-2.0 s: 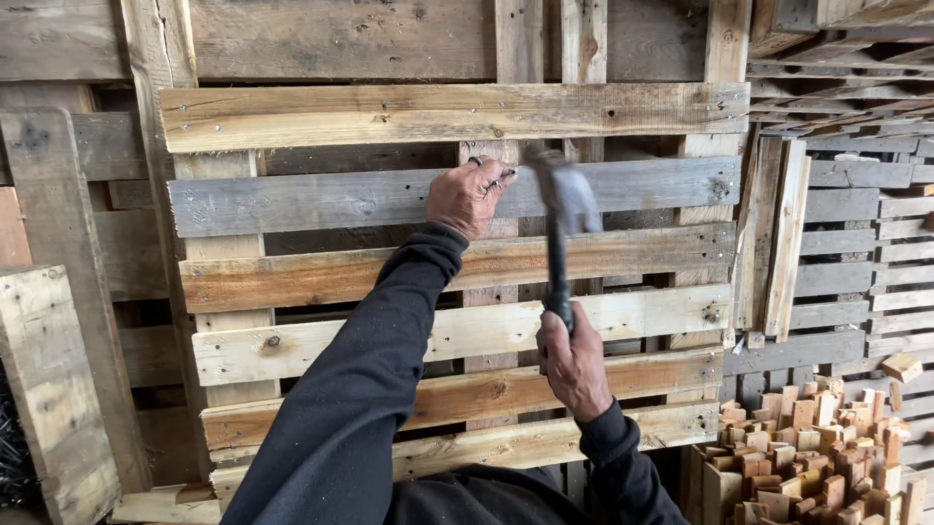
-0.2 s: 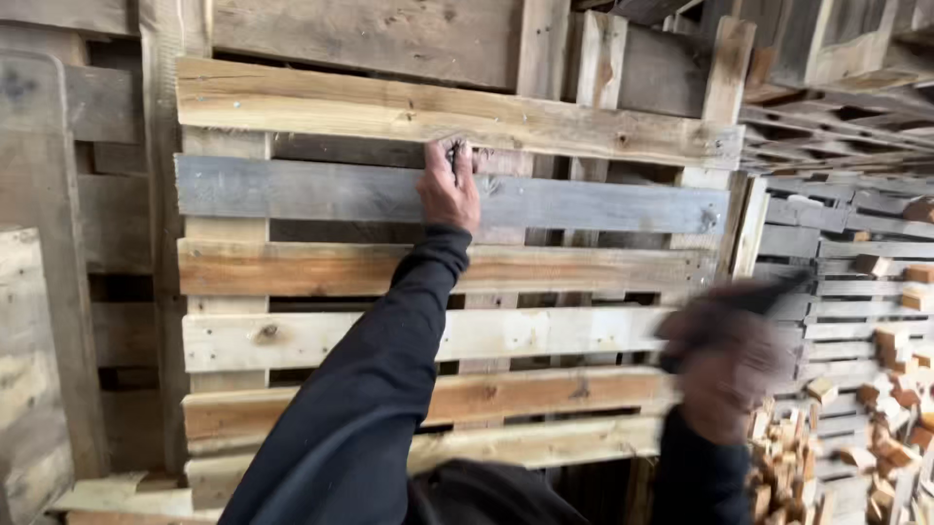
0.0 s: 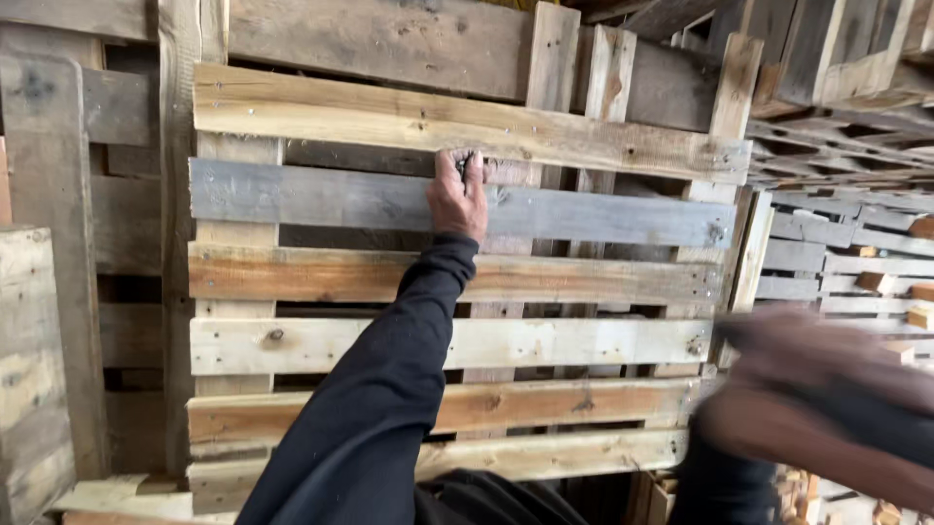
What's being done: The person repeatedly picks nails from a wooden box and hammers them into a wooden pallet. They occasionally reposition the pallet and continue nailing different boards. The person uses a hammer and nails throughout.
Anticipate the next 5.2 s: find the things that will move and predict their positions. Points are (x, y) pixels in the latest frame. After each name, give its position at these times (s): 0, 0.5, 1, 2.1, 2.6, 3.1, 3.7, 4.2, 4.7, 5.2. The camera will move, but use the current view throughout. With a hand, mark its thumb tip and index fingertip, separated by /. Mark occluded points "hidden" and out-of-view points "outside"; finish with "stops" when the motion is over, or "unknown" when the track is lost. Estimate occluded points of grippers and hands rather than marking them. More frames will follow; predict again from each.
claw hammer with black handle: (868, 414) (585, 255) (563, 270) (550, 267) (598, 251) (640, 246) (603, 267) (560, 300) (539, 328) (576, 327)
handful of steel nails: (464, 163) (471, 189) (476, 222) (469, 213) (450, 153) (447, 153) (444, 148) (470, 258) (454, 251) (469, 259)
left hand: (475, 155)/(468, 158) (467, 153)/(469, 157) (481, 188)/(480, 196) (492, 214)/(491, 203) (465, 141)/(450, 143) (459, 141)/(452, 148) (462, 141)/(456, 149) (472, 245)/(474, 252) (478, 254)/(473, 251) (491, 263)/(488, 253)
right hand: (761, 345)/(743, 333) (565, 322)/(561, 321) (541, 330)/(541, 338) (554, 347)/(548, 355) (594, 331)/(580, 341) (627, 330)/(604, 342) (577, 345)/(573, 351) (549, 378)/(542, 377) (532, 397)/(528, 404) (556, 410)/(541, 402)

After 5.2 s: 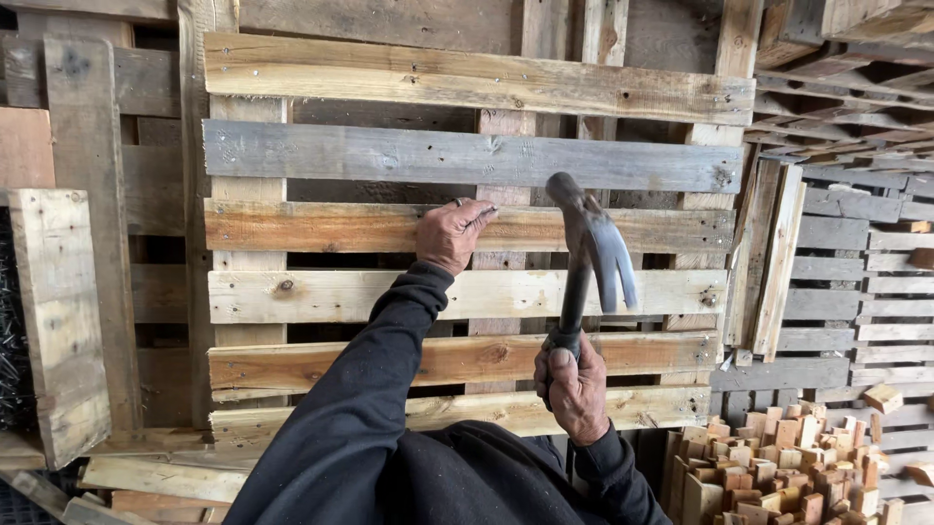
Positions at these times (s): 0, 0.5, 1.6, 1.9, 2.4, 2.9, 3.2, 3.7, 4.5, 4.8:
claw hammer with black handle: (579, 270) (780, 412) (531, 264) (579, 269) (583, 292) (567, 303) (551, 310) (554, 305) (578, 296) (695, 265)
handful of steel nails: (471, 213) (445, 179) (438, 174) (433, 187) (466, 266) (479, 297) (483, 295) (488, 227) (462, 188) (464, 189)
left hand: (494, 216)/(491, 206) (452, 173)/(456, 165) (443, 168)/(441, 165) (423, 170)/(434, 166) (459, 233)/(472, 229) (476, 263)/(486, 262) (483, 267)/(492, 265) (514, 231)/(499, 236) (476, 185)/(476, 178) (478, 183)/(469, 180)
right hand: (561, 352)/(548, 351) (641, 384)/(608, 359) (541, 315)/(542, 330) (560, 338)/(554, 343) (560, 360)/(549, 370) (557, 359)/(551, 376) (548, 356)/(544, 374) (547, 364)/(543, 379) (581, 352)/(586, 340) (624, 349)/(603, 346)

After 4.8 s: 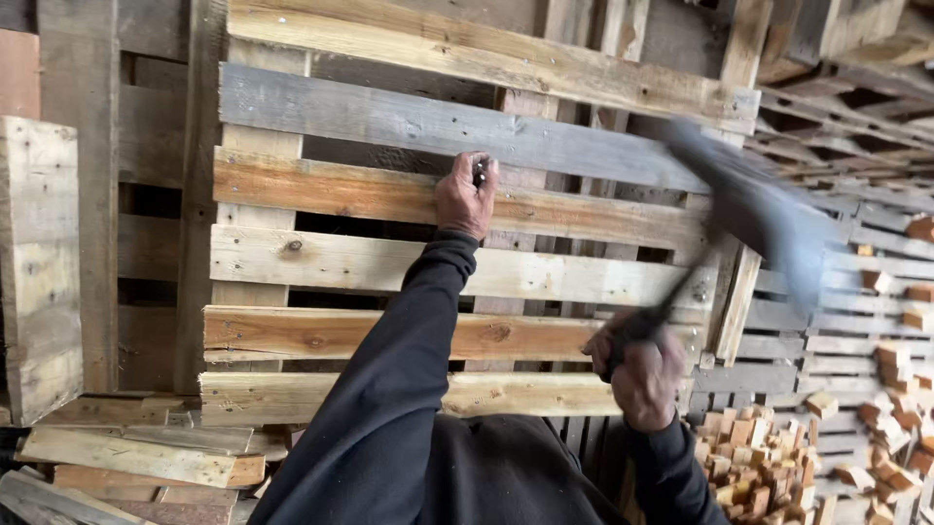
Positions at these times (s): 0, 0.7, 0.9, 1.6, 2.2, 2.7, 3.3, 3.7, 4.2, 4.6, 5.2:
claw hammer with black handle: (703, 255) (567, 276) (606, 265) (550, 337) (547, 335) (606, 320) (588, 324) (578, 326) (644, 319) (542, 330) (539, 353)
handful of steel nails: (479, 169) (481, 169) (475, 161) (483, 292) (489, 256) (492, 256) (468, 221) (460, 218) (443, 237) (455, 252) (476, 272)
left hand: (494, 164)/(485, 161) (492, 162)/(488, 156) (489, 156)/(482, 160) (495, 270)/(494, 272) (509, 262)/(505, 253) (513, 258)/(510, 246) (477, 221)/(476, 222) (476, 215)/(470, 224) (458, 234)/(463, 238) (468, 254)/(471, 248) (492, 281)/(490, 271)
right hand: (631, 331)/(607, 329) (570, 322)/(559, 337) (591, 337)/(580, 351) (536, 384)/(532, 395) (539, 390)/(530, 403) (591, 398)/(577, 392) (867, 498)/(817, 455) (558, 391)/(549, 406) (605, 400)/(589, 397) (528, 375)/(521, 381) (503, 412)/(496, 418)

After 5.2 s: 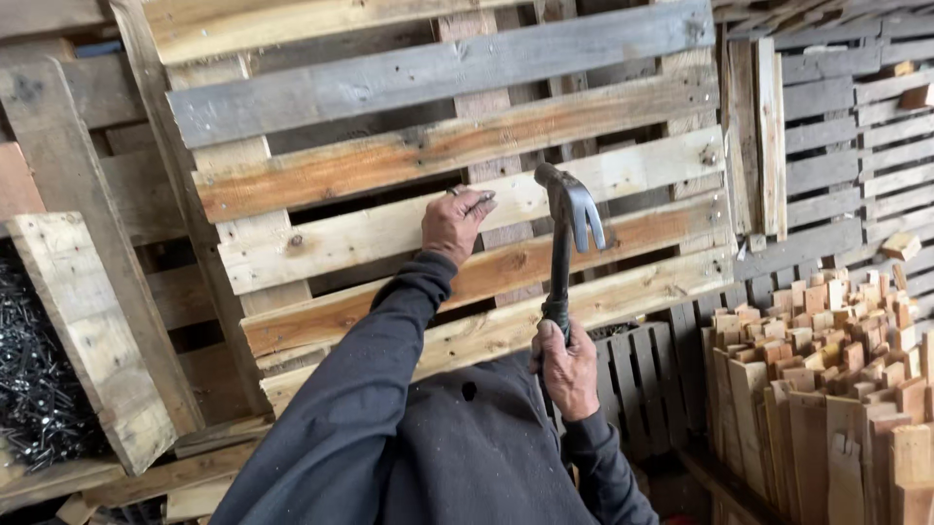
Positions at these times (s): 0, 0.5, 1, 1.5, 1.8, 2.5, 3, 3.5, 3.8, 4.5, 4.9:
claw hammer with black handle: (562, 255) (583, 267) (803, 410) (841, 385) (648, 223) (592, 253) (568, 243) (569, 239) (559, 253) (575, 270) (575, 274)
handful of steel nails: (474, 201) (477, 209) (433, 164) (427, 171) (432, 171) (448, 201) (469, 245) (476, 272) (470, 277) (460, 249) (475, 242)
left hand: (493, 204)/(488, 195) (498, 217)/(496, 207) (446, 169)/(446, 159) (431, 164)/(435, 164) (439, 164)/(443, 169) (430, 173)/(452, 170) (461, 220)/(469, 214) (456, 247)/(472, 242) (466, 258)/(468, 248) (480, 242)/(477, 234) (493, 237)/(487, 229)
right hand: (546, 321)/(543, 331) (553, 340)/(543, 339) (633, 384)/(608, 355) (736, 350)/(689, 343) (616, 322)/(602, 326) (566, 314)/(564, 313) (560, 302)/(557, 320) (590, 293)/(594, 308) (598, 305)/(601, 310) (595, 335)/(598, 333) (590, 344)/(589, 346)

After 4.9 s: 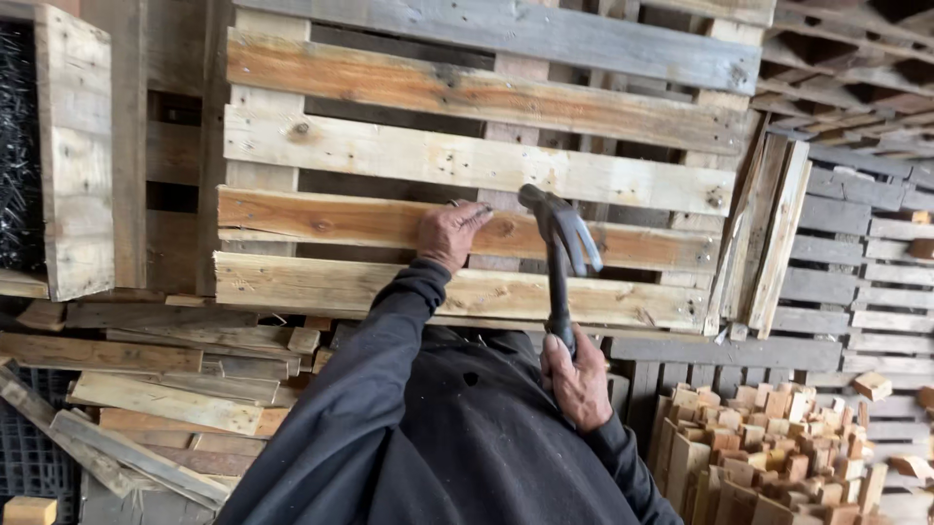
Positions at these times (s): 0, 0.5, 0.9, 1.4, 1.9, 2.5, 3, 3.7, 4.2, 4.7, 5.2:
claw hammer with black handle: (558, 270) (633, 246) (654, 217) (686, 208) (673, 208) (567, 271) (586, 288) (530, 310) (527, 311) (523, 320) (530, 317)
handful of steel nails: (473, 213) (470, 192) (443, 168) (434, 163) (432, 159) (430, 158) (451, 227) (472, 251) (484, 238) (487, 246) (471, 201)
left hand: (491, 214)/(488, 205) (481, 196)/(479, 181) (453, 155)/(444, 156) (439, 151)/(436, 146) (440, 147)/(433, 142) (417, 147)/(430, 153) (449, 214)/(459, 204) (488, 227)/(490, 232) (499, 247)/(502, 242) (502, 263)/(512, 252) (483, 200)/(478, 198)
right hand: (550, 339)/(548, 346) (591, 338)/(576, 337) (630, 306)/(606, 326) (658, 302)/(637, 330) (651, 297)/(633, 316) (567, 340)/(567, 349) (556, 355)/(546, 362) (505, 353)/(494, 371) (508, 357)/(500, 368) (508, 380)/(504, 387) (524, 369)/(522, 378)

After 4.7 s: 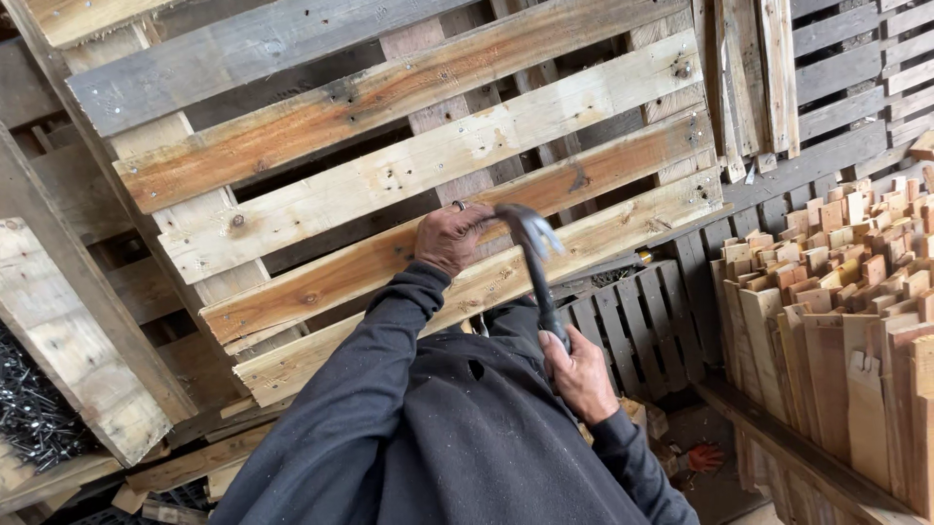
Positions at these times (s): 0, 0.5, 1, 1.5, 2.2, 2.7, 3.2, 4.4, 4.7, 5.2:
claw hammer with black handle: (536, 273) (539, 270) (530, 267) (536, 271) (580, 278) (559, 289) (588, 306) (553, 304) hidden hidden
handful of steel nails: (468, 217) (430, 185) (426, 178) (428, 176) (447, 249) (454, 261) (455, 263) (429, 233) stops
left hand: (491, 227)/(495, 211) (441, 178)/(435, 179) (437, 176)/(437, 181) (434, 171)/(435, 176) (444, 223)/(450, 214) (475, 251)/(475, 265) (472, 269)/(465, 266) (436, 229)/(433, 225) (434, 222)/(429, 222) (432, 220)/(428, 219)
right hand: (546, 337)/(546, 343) (555, 325)/(558, 331) (538, 313)/(535, 320) (543, 323)/(548, 327) (559, 350)/(547, 361) (558, 361)/(559, 372) (586, 378)/(579, 375) (575, 351)/(577, 355) outside outside

